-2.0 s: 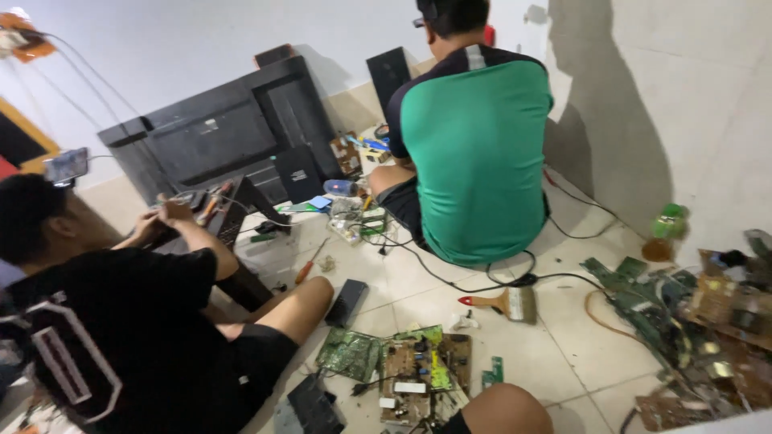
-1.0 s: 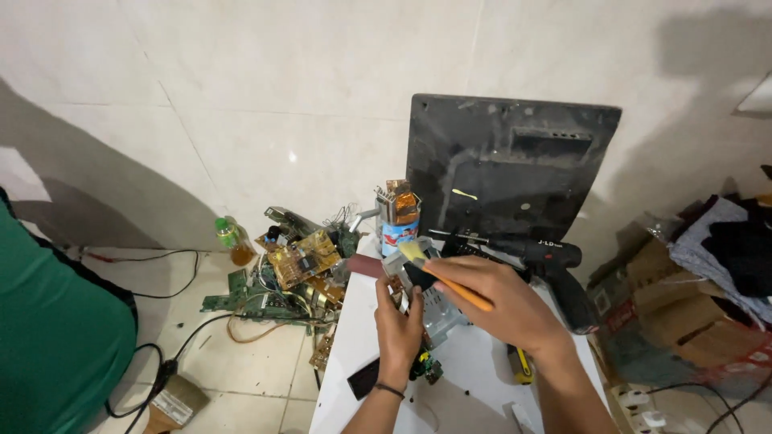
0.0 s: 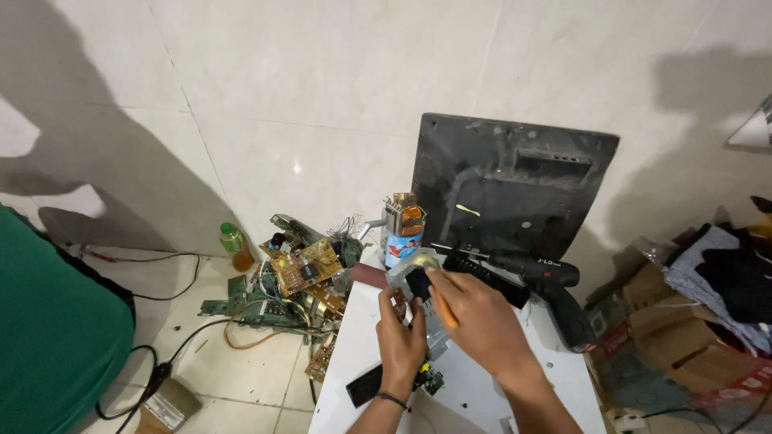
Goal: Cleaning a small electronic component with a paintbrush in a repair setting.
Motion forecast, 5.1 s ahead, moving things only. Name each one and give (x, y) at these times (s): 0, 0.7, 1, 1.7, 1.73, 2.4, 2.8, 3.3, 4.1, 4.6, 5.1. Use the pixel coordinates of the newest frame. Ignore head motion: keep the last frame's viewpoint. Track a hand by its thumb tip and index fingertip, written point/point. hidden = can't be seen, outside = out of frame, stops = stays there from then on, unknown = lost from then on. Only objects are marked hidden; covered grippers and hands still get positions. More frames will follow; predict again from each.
orange-handled paintbrush: (438, 293) (449, 290) (443, 297) (448, 315) (449, 320) (461, 288) (471, 314) (523, 264) (495, 268) (503, 258) (515, 255)
right hand: (437, 294)/(432, 270) (443, 290)/(436, 264) (436, 306)/(426, 282) (451, 327)/(463, 336) (453, 331)/(464, 339) (456, 295)/(450, 274) (469, 319)/(462, 315) (523, 262)/(506, 255) (492, 265)/(486, 275) (521, 244)/(498, 252) (519, 245)/(508, 252)

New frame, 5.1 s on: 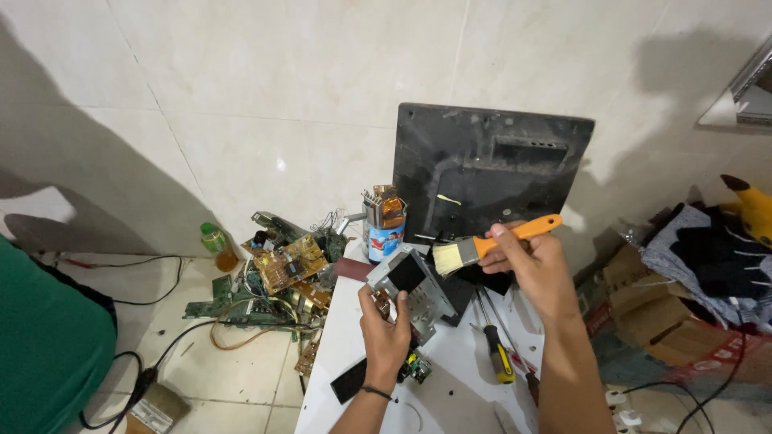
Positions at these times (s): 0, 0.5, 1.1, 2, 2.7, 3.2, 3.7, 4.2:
orange-handled paintbrush: (495, 242) (492, 241) (514, 237) (458, 277) (487, 257) (527, 257) (473, 267) (506, 257)
silver metal chassis with black pad: (413, 288) (413, 288) (420, 291) (430, 297) (430, 291) (428, 294) (431, 294) (438, 292)
left hand: (405, 296)/(386, 288) (406, 295)/(387, 284) (414, 301)/(395, 287) (420, 320)/(414, 289) (417, 313)/(406, 286) (416, 309)/(405, 289) (420, 317)/(415, 283) (419, 316)/(414, 283)
right hand: (498, 232)/(488, 239) (496, 232)/(486, 235) (494, 243)/(483, 244) (459, 286)/(452, 273) (481, 261)/(474, 250) (532, 230)/(500, 253) (455, 255)/(464, 263) (489, 243)/(495, 248)

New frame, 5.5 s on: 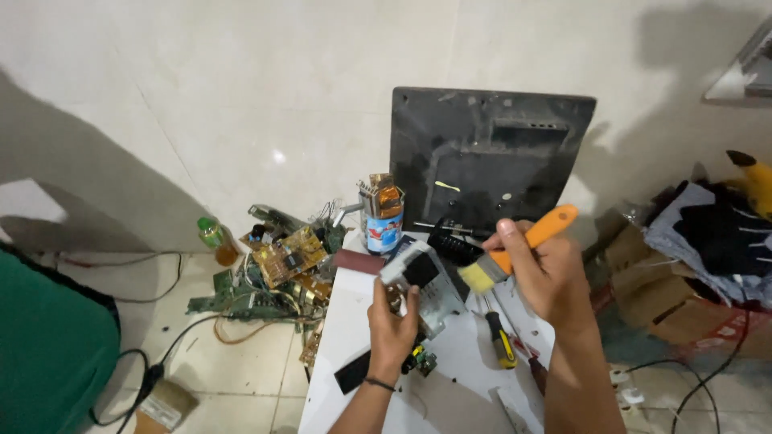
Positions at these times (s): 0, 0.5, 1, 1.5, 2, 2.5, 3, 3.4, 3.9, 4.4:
orange-handled paintbrush: (517, 248) (474, 249) (468, 254) (469, 280) (476, 321) (472, 323) (486, 250) (467, 255) (490, 236) (529, 246)
silver metal chassis with black pad: (423, 285) (409, 296) (412, 301) (411, 300) (411, 301) (410, 301) (413, 305) (414, 304) (415, 302) (418, 296)
left hand: (417, 290)/(403, 285) (391, 279)/(384, 267) (394, 280)/(388, 266) (390, 279)/(383, 262) (393, 281)/(389, 267) (391, 281)/(386, 267) (394, 282)/(389, 266) (397, 282)/(394, 268) (396, 281)/(390, 267) (392, 279)/(398, 274)
right hand: (506, 231)/(493, 251) (451, 260)/(444, 236) (450, 262)/(440, 254) (452, 299)/(444, 294) (473, 347)/(454, 337) (471, 347)/(454, 340) (465, 259)/(460, 245) (449, 269)/(446, 256) (471, 239)/(462, 231) (528, 237)/(505, 240)

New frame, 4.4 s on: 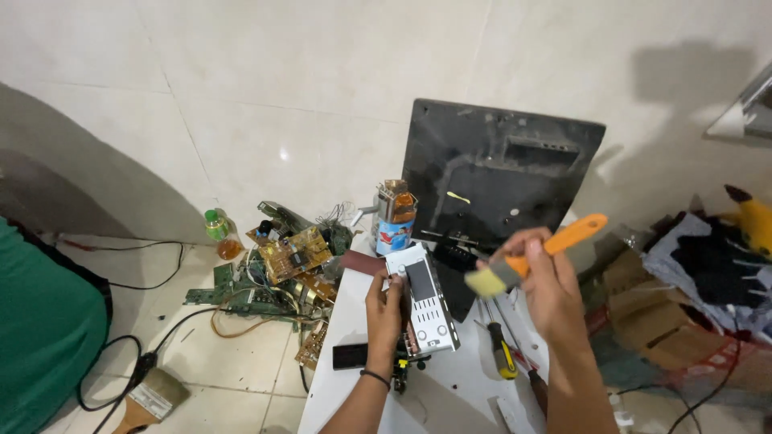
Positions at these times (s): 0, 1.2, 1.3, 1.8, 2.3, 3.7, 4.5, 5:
orange-handled paintbrush: (536, 253) (459, 322) (474, 308) (463, 317) (479, 309) (489, 310) (488, 305) (476, 312)
silver metal chassis with black pad: (422, 299) (434, 298) (432, 301) (427, 291) (436, 284) (425, 270) (419, 267) (418, 264)
left hand: (398, 280)/(403, 276) (404, 284)/(412, 272) (401, 284)/(409, 271) (391, 285)/(396, 272) (415, 288)/(407, 280) (404, 285)/(404, 288) (398, 282)/(401, 284) (397, 280)/(399, 283)
right hand: (535, 244)/(513, 246) (450, 322)/(451, 326) (461, 313)/(458, 311) (447, 321)/(447, 309) (465, 312)/(460, 301) (472, 308)/(472, 299) (471, 306)/(468, 286) (462, 307)/(465, 283)

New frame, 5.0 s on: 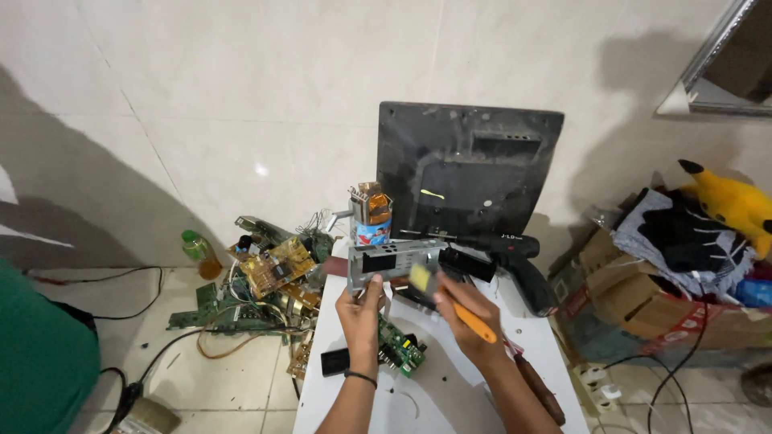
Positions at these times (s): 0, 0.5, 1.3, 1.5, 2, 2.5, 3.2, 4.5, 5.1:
silver metal chassis with black pad: (396, 263) (398, 266) (398, 268) (400, 269) (402, 267) (404, 268) (406, 268) (432, 283) (432, 284)
left hand: (377, 280)/(379, 283) (378, 282)/(380, 284) (377, 283)/(380, 285) (380, 284)/(382, 290) (383, 284)/(382, 286) (384, 284)/(385, 286) (380, 285)/(385, 291) (408, 299)/(410, 287) (407, 297)/(407, 293)
right hand: (439, 300)/(440, 277) (441, 307)/(429, 307) (449, 295)/(451, 311) (451, 297)/(451, 276) (432, 300)/(435, 282) (430, 304)/(430, 287) (437, 306)/(431, 296) (423, 310)/(417, 307) (423, 306)/(417, 315)

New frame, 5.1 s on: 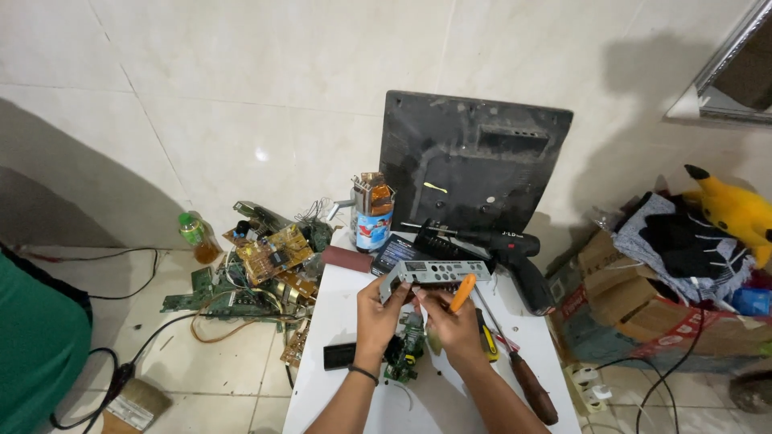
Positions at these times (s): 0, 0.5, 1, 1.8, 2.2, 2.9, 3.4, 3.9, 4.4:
orange-handled paintbrush: (460, 298) (458, 305) (450, 302) (456, 307) (444, 304) (431, 306) (435, 305) (473, 312) (466, 301)
silver metal chassis with black pad: (433, 275) (434, 275) (435, 275) (428, 269) (422, 267) (408, 260) (410, 261) (406, 258) (411, 263)
left hand: (406, 287)/(407, 283) (408, 290)/(408, 280) (407, 292)/(406, 276) (402, 284)/(406, 285) (396, 280)/(400, 282) (384, 272)/(390, 288) stops
right hand: (422, 298)/(417, 306) (420, 301)/(416, 306) (421, 299)/(413, 306) (423, 298)/(414, 309) (415, 304)/(407, 304) (410, 320)/(413, 314) (410, 315)/(415, 310) (481, 285)/(448, 287) (452, 284)/(460, 272)

